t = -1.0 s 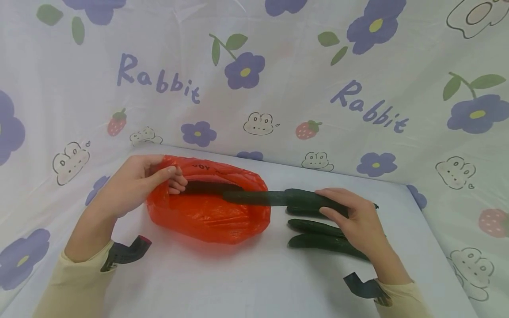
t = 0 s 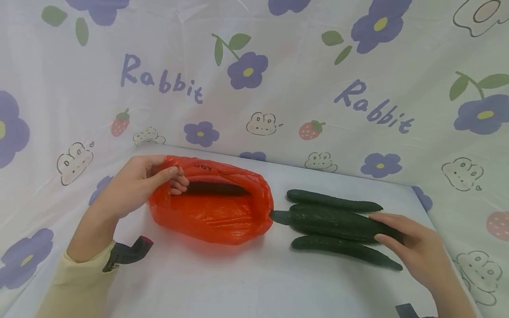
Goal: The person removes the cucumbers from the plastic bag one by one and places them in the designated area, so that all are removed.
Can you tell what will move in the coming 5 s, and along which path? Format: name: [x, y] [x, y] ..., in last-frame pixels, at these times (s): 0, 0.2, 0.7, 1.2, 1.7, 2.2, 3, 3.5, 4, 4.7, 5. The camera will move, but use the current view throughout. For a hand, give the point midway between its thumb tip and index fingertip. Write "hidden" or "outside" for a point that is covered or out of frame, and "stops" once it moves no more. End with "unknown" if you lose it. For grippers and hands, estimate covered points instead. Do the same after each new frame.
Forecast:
dark green cucumber: [339, 223] [343, 229] [353, 245] [351, 259] [347, 270] [348, 273] [342, 278] stops
right hand: [368, 222] [374, 229] [380, 244] [374, 257] [369, 266] [367, 269] [365, 260] [360, 238] [341, 215] [310, 195] [298, 189]

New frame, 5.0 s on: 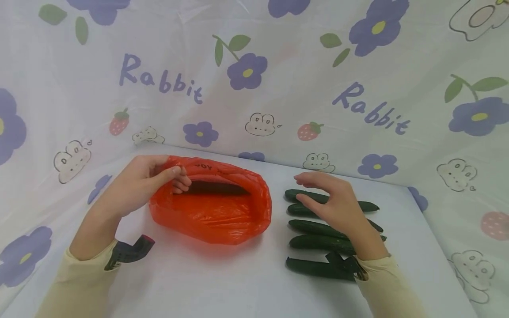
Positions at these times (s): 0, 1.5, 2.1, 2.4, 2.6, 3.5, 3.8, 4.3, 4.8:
left hand: [197, 174] [200, 176] [200, 176] [201, 177] [202, 179] [204, 182] stops
right hand: [297, 188] [246, 184] [227, 184] [223, 186] [221, 188] [221, 184] [225, 186] stops

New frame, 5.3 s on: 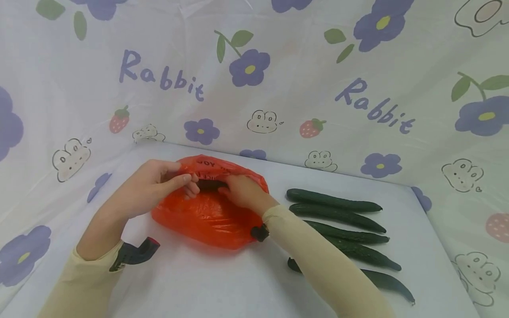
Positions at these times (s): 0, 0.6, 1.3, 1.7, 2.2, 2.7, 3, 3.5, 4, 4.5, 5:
dark green cucumber: [219, 185] [218, 192] [220, 188] [227, 186] [237, 185] [245, 185] [252, 186] [261, 188] [279, 193] [312, 199] [335, 216]
right hand: [225, 182] [226, 191] [226, 188] [233, 183] [245, 184] [260, 186] [267, 187] [279, 190] [298, 195] [329, 203] [352, 218]

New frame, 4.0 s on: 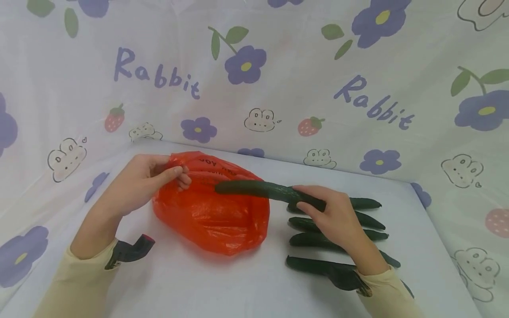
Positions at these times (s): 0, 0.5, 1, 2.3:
dark green cucumber: [278, 192] [310, 198] [333, 215] [356, 270]
right hand: [297, 194] [328, 202] [351, 216] [372, 264]

